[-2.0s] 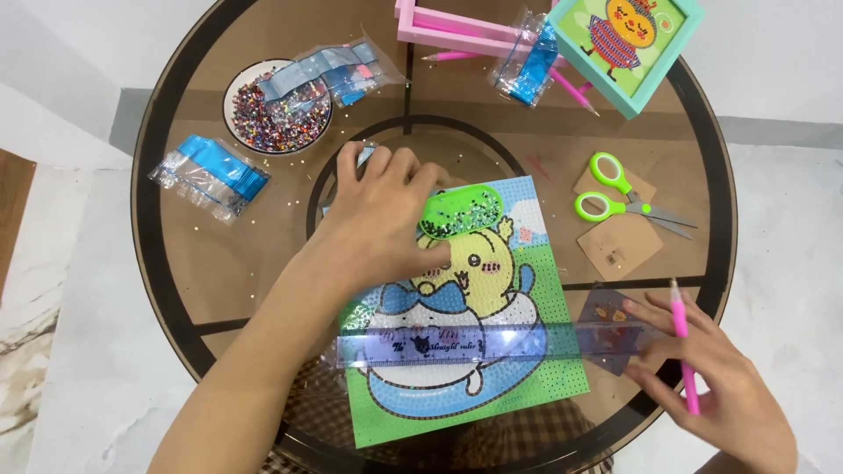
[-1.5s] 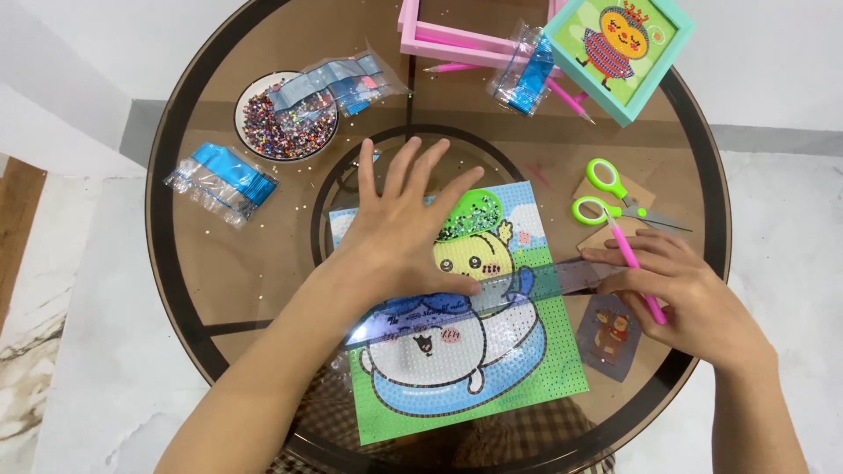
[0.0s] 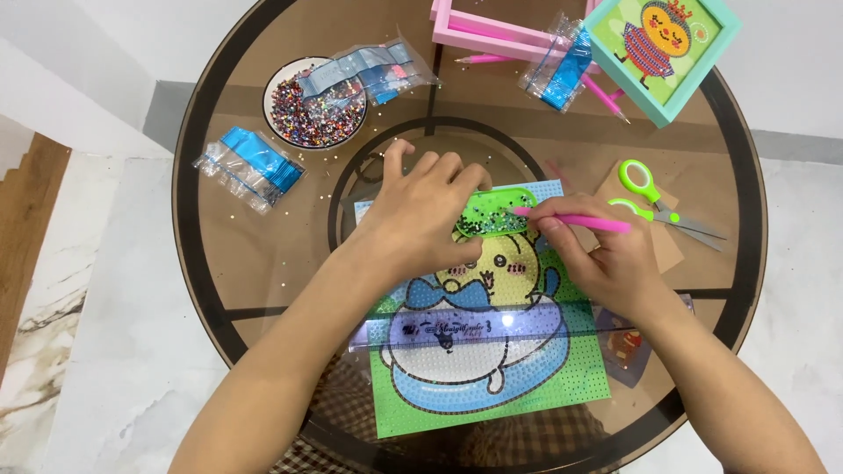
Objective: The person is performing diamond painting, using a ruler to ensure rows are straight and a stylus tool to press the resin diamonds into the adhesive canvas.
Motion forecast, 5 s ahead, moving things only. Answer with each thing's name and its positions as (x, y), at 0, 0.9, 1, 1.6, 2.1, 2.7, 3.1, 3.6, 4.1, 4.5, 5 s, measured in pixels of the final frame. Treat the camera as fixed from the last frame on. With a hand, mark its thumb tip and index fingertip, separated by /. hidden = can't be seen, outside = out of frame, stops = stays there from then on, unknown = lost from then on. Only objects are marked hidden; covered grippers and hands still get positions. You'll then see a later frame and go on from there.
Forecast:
pink stylus pen: (569, 219) (567, 222) (566, 222) (568, 218) (574, 198) (573, 200) (574, 201) (660, 245) (655, 287) (647, 292) (642, 295)
right hand: (542, 222)/(531, 213) (540, 225)/(528, 218) (539, 224)/(527, 218) (543, 220)/(529, 214) (553, 204)/(540, 192) (554, 199)/(539, 190) (554, 201)/(541, 193) (635, 243)/(613, 235) (637, 281)/(616, 284) (628, 287)/(612, 287) (620, 291)/(604, 291)

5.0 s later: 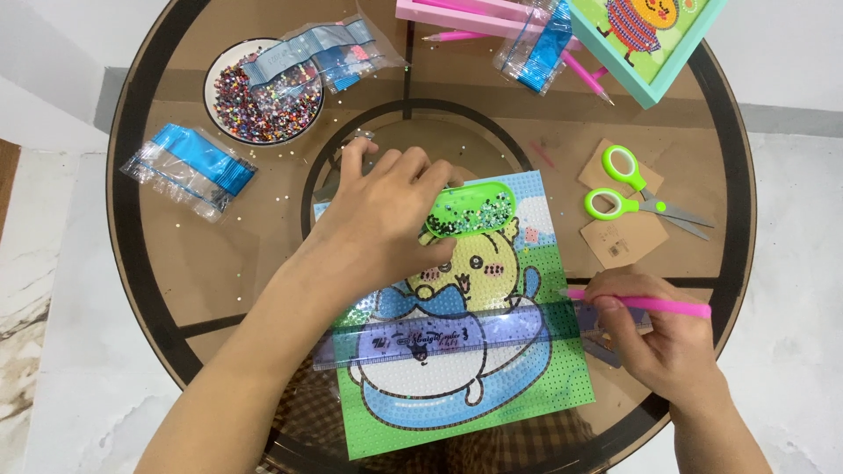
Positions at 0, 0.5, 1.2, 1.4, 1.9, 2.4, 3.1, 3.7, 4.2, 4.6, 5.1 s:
pink stylus pen: (632, 302) (674, 326) (658, 336) (652, 357) (582, 235) (533, 238) (524, 241) (526, 241) (527, 245) (546, 237) (693, 321)
left hand: (451, 247)/(458, 182) (455, 250)/(445, 184) (491, 283)/(470, 131) (466, 261)/(451, 160) (455, 255)/(456, 185) (451, 256)/(459, 191) (453, 255)/(461, 190) (453, 256)/(462, 190) (453, 257)/(461, 192) (452, 256)/(459, 191) (457, 250)/(464, 184)
right hand: (608, 298)/(591, 296) (637, 352)/(636, 344) (647, 344)/(625, 358) (640, 363)/(622, 375) (556, 239)/(531, 223) (500, 238)/(487, 224) (494, 241)/(482, 231) (496, 242)/(482, 234) (496, 245)/(484, 237) (516, 234)/(502, 228) (677, 319)/(648, 313)

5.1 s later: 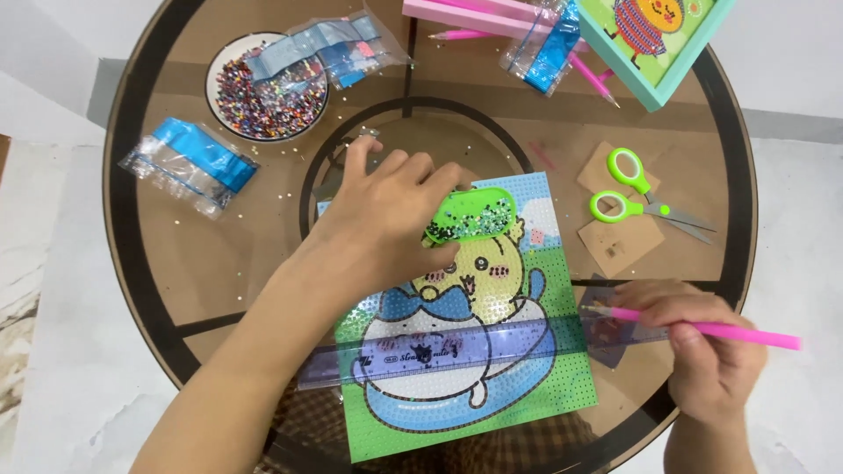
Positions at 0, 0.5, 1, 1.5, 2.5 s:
pink stylus pen: (693, 327) (663, 328) (659, 326) stops
right hand: (677, 324)/(647, 317) (647, 322)/(622, 320) (641, 319)/(618, 319) (633, 316)/(609, 322) (627, 314)/(608, 320)

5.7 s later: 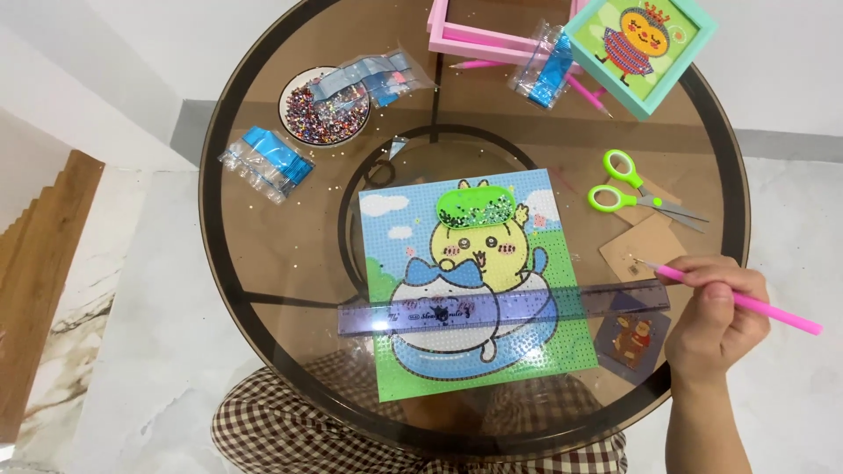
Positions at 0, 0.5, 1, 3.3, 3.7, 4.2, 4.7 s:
pink stylus pen: (726, 294) (732, 298) (730, 300) (640, 311) (633, 330) (610, 259) (579, 173)
translucent purple ruler: (503, 307) (503, 307) (503, 307) (503, 307) (487, 315) (472, 269) (483, 265)
right hand: (719, 279)/(694, 281) (722, 283)/(696, 284) (719, 284)/(694, 286) (614, 309)/(600, 308) (613, 332)/(610, 341) (593, 263)/(596, 272) (545, 184)/(526, 176)

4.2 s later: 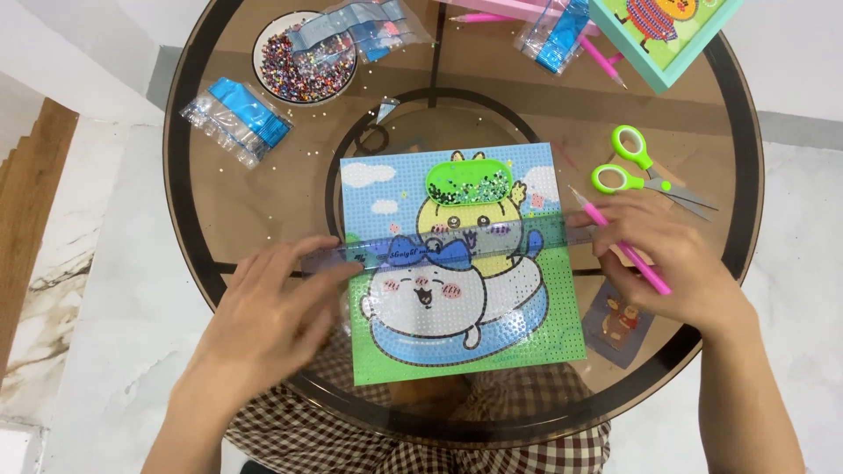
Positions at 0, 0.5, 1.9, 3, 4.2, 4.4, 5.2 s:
pink stylus pen: (619, 242) (597, 143) (566, 149) (568, 163) (571, 159) (574, 156) (660, 274)
green tray of resin diamonds: (469, 182) (473, 185) (481, 185) stops
left hand: (329, 303)/(353, 267) (466, 229)/(479, 138) (464, 214)/(464, 163) (458, 216)/(464, 163) (468, 221)/(479, 157) stops
right hand: (600, 246)/(603, 256) (556, 155)/(536, 144) (516, 153)/(513, 149) (535, 169)/(524, 167) (528, 183)/(526, 173) (527, 182)/(526, 175) (602, 276)/(597, 269)

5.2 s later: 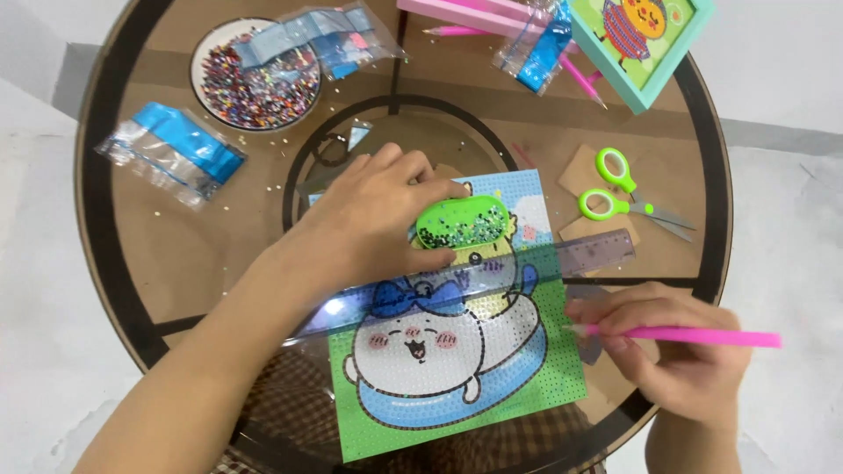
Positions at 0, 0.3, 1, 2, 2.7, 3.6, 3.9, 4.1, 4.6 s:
pink stylus pen: (669, 334) (644, 348) (641, 358) (636, 364) (637, 360) (634, 357) (633, 360) (634, 364) (633, 367)
right hand: (607, 333)/(601, 326) (580, 346)/(577, 342) (578, 355)/(580, 355) (578, 364)/(570, 354) (580, 361)/(567, 354) (577, 360)/(569, 352) (578, 363)/(570, 355) (576, 367)/(565, 358) (575, 367)/(563, 360)

